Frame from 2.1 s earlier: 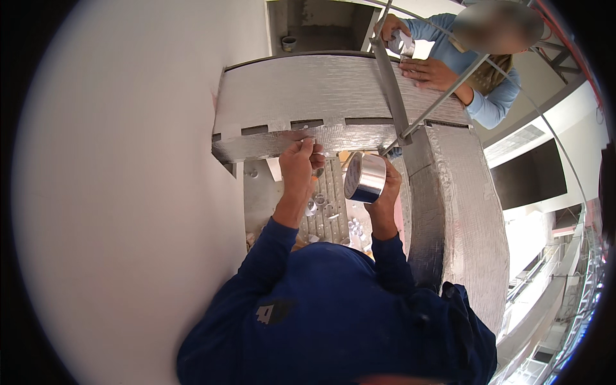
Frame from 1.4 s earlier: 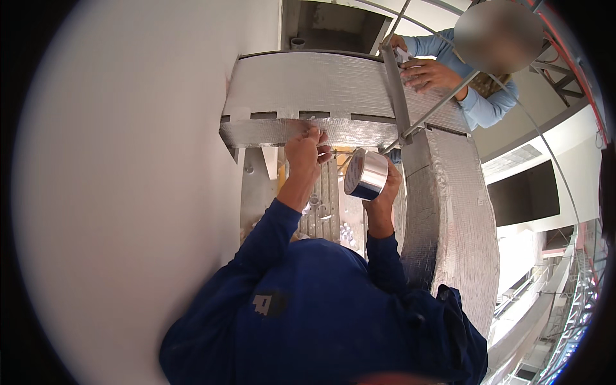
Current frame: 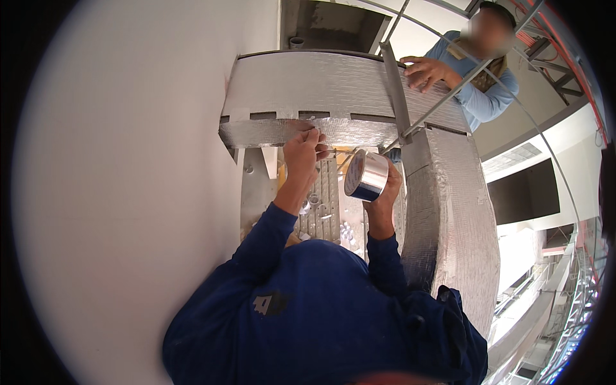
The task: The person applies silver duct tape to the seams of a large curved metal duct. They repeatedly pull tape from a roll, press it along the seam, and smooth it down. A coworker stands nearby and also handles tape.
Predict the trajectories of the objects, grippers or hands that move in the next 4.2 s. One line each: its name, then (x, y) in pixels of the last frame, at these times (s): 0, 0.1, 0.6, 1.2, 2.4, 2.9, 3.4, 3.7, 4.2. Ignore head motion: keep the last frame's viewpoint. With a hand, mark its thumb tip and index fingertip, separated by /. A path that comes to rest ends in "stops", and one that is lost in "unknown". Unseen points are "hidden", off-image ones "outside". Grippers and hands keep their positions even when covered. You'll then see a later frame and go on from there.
roll of silver foil tape: (366, 175) (366, 175) (367, 174) (369, 176) (450, 156) (454, 159) stops
left hand: (315, 130)/(319, 133) (315, 130)/(318, 133) (315, 129)/(319, 134) (309, 133)/(322, 139) (324, 145)/(328, 142) (337, 155)/(341, 150) (341, 160)/(344, 154) (342, 161)/(344, 153) (339, 154)/(344, 152)
right hand: (364, 167)/(369, 154) (364, 166)/(368, 153) (367, 164)/(368, 155) (370, 166)/(371, 155) (458, 166)/(459, 167) (435, 159)/(445, 154) (377, 166)/(381, 162) (373, 170)/(375, 166) (372, 169)/(375, 165)

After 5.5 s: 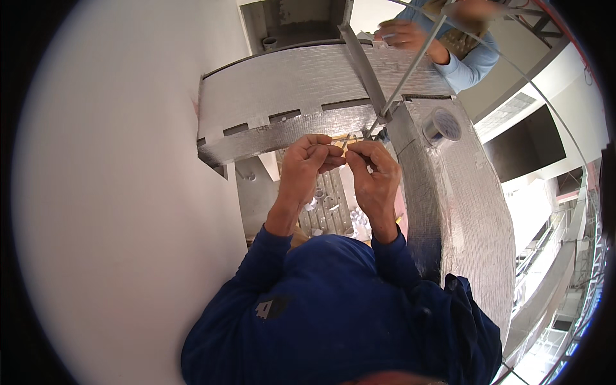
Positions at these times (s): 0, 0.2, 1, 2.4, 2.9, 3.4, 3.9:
roll of silver foil tape: (441, 127) (441, 127) (435, 121) (372, 175) (360, 176) (356, 170) (370, 156)
white tape backing paper: hidden hidden hidden (337, 170) (332, 172) (329, 164) (285, 147)
left hand: (323, 145)/(330, 143) (321, 143)/(329, 148) (344, 171)/(348, 152) (351, 196)/(344, 157) (337, 166)/(336, 167) (330, 153)/(331, 157) (299, 138)/(302, 137)
right hand: (351, 154)/(351, 148) (354, 152)/(354, 146) (429, 133)/(434, 126) (372, 173)/(370, 173) (363, 178)/(365, 176) (356, 168)/(358, 174) (377, 157)/(373, 162)

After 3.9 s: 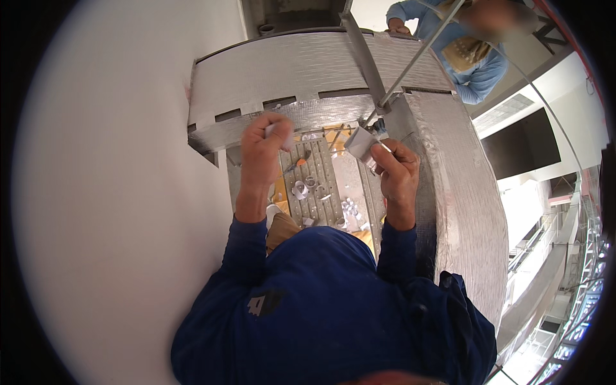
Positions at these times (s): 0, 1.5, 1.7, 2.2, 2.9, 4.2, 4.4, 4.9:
roll of silver foil tape: (367, 147) (361, 148) (359, 149) (368, 143) (367, 144) (355, 141) stops
white tape backing paper: (279, 135) (334, 166) (334, 165) (328, 167) (233, 173) hidden hidden hidden
left hand: (294, 126)/(297, 125) (336, 153)/(335, 150) (336, 153)/(334, 149) (328, 151)/(327, 150) (317, 142)/(322, 140) (275, 121)/(272, 125) (275, 121)/(271, 126) (273, 124)/(263, 127)

